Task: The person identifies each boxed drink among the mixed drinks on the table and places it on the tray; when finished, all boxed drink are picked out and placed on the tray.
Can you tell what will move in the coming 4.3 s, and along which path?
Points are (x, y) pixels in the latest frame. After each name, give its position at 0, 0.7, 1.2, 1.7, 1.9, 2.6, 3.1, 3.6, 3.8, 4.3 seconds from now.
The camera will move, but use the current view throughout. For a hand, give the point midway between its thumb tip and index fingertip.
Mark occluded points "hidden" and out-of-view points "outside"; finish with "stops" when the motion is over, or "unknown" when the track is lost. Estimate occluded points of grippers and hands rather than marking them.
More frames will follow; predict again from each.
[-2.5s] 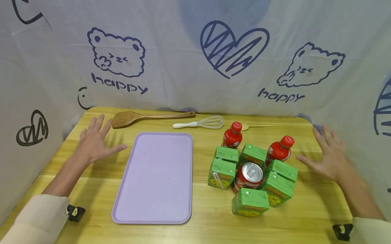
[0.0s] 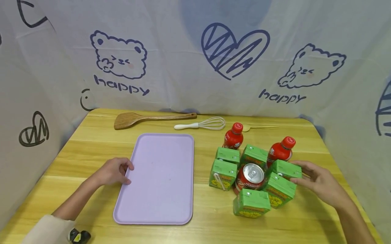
green drink carton: (285, 171) (290, 165) (291, 158) (270, 151) (252, 151) (199, 159) (169, 158) (148, 148) (146, 145) (149, 139)
right hand: (283, 169) (291, 160) (293, 152) (272, 146) (253, 146) (201, 151) (171, 153) (152, 143) (149, 139) (151, 131)

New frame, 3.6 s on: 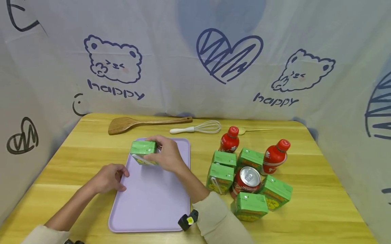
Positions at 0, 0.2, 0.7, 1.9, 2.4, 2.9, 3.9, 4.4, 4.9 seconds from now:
green drink carton: (144, 152) (141, 149) (144, 143) (143, 140) stops
right hand: (147, 147) (145, 143) (146, 136) (145, 132) (154, 150) (188, 174) (253, 197) (249, 200) (248, 201)

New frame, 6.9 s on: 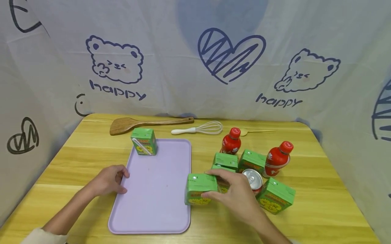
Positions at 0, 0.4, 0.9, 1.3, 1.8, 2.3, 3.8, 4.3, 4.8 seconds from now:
green drink carton: (201, 189) (180, 177) (157, 167) (143, 164) (138, 160) (138, 157) stops
left hand: (130, 182) (128, 186) (128, 189) stops
right hand: (202, 181) (181, 169) (159, 159) (145, 156) (140, 152) (140, 149) (170, 163) (219, 174) (254, 179)

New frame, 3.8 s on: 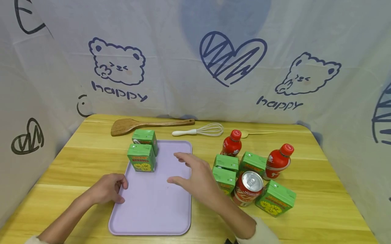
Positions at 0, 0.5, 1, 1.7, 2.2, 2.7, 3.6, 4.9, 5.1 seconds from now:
green drink carton: (276, 199) (276, 199) (276, 199) (275, 198) (275, 198) (278, 200) (257, 213) (157, 184) (150, 184)
left hand: (127, 191) (127, 192) (127, 191) (127, 192) (127, 192) (127, 191) (127, 192) (125, 201) (125, 202)
right hand: (171, 164) (220, 176) (254, 181) (273, 190) (274, 190) (276, 192) (254, 205) (158, 175) (151, 174)

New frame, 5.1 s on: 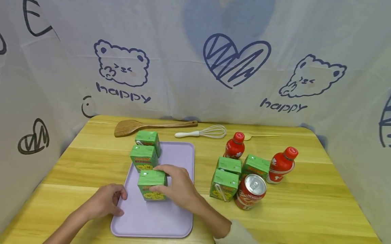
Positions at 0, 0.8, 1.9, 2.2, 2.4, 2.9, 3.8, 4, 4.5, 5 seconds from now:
green drink carton: (152, 185) (138, 180) stops
right hand: (154, 175) (140, 171) (150, 168) (162, 170) (173, 168) (218, 159) (248, 157) stops

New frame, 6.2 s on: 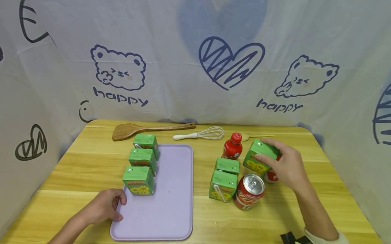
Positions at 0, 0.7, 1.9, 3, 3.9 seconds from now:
green drink carton: (260, 157) (254, 151) (184, 151) (174, 148) (173, 148)
right hand: (254, 146) (247, 140) (179, 142) (168, 139) (170, 138)

